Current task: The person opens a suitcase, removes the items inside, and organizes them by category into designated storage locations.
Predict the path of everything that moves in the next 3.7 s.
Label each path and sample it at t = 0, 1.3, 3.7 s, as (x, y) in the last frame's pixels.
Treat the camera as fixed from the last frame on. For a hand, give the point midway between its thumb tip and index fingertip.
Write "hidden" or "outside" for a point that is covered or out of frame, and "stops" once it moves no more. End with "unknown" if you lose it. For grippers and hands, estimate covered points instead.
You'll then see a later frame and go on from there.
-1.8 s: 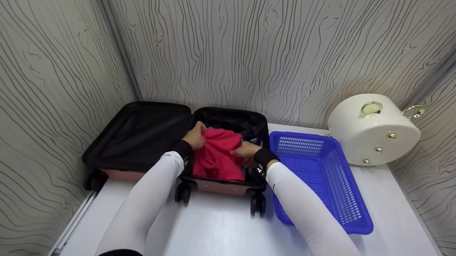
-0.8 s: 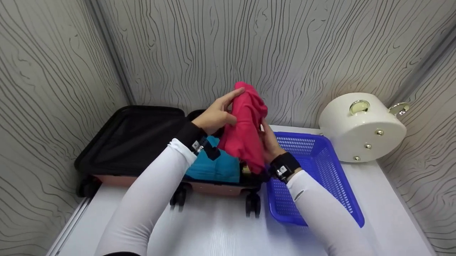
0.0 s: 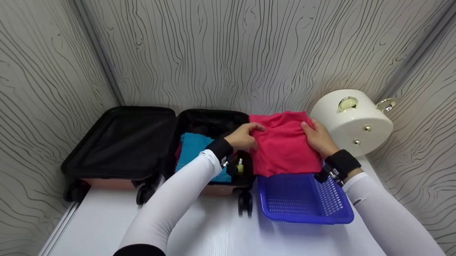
bright pink-red garment: (284, 144) (285, 173) (292, 164)
left hand: (266, 145) (276, 154) unknown
right hand: (305, 129) (290, 166) unknown

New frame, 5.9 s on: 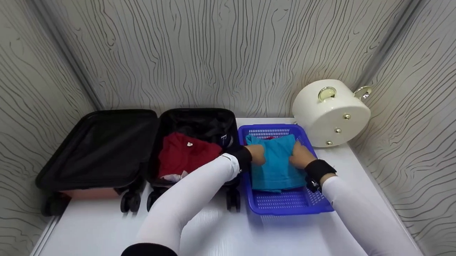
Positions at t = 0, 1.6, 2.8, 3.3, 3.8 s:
dark red garment with white print: (185, 156) hidden hidden (205, 137) (239, 116)

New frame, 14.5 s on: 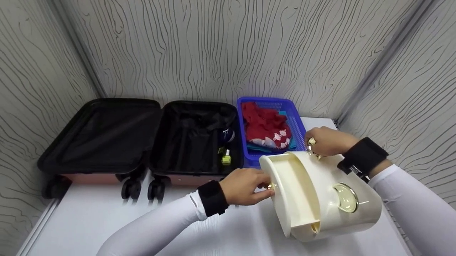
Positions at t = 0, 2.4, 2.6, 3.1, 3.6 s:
black and gold lipstick: (221, 151) hidden hidden hidden (279, 154)
right hand: (316, 155) (322, 167) stops

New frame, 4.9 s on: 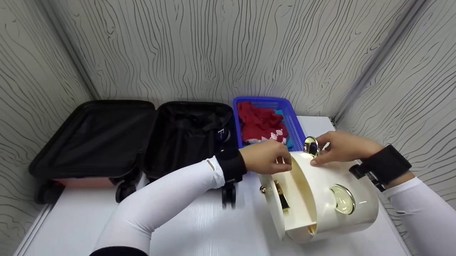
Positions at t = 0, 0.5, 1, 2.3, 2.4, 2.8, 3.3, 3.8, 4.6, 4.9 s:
cream drawer with arched front: (285, 194) (284, 194) (288, 190) (298, 185) stops
cream rectangular drawer: hidden hidden hidden (287, 199) (287, 199) (284, 199) (276, 202) stops

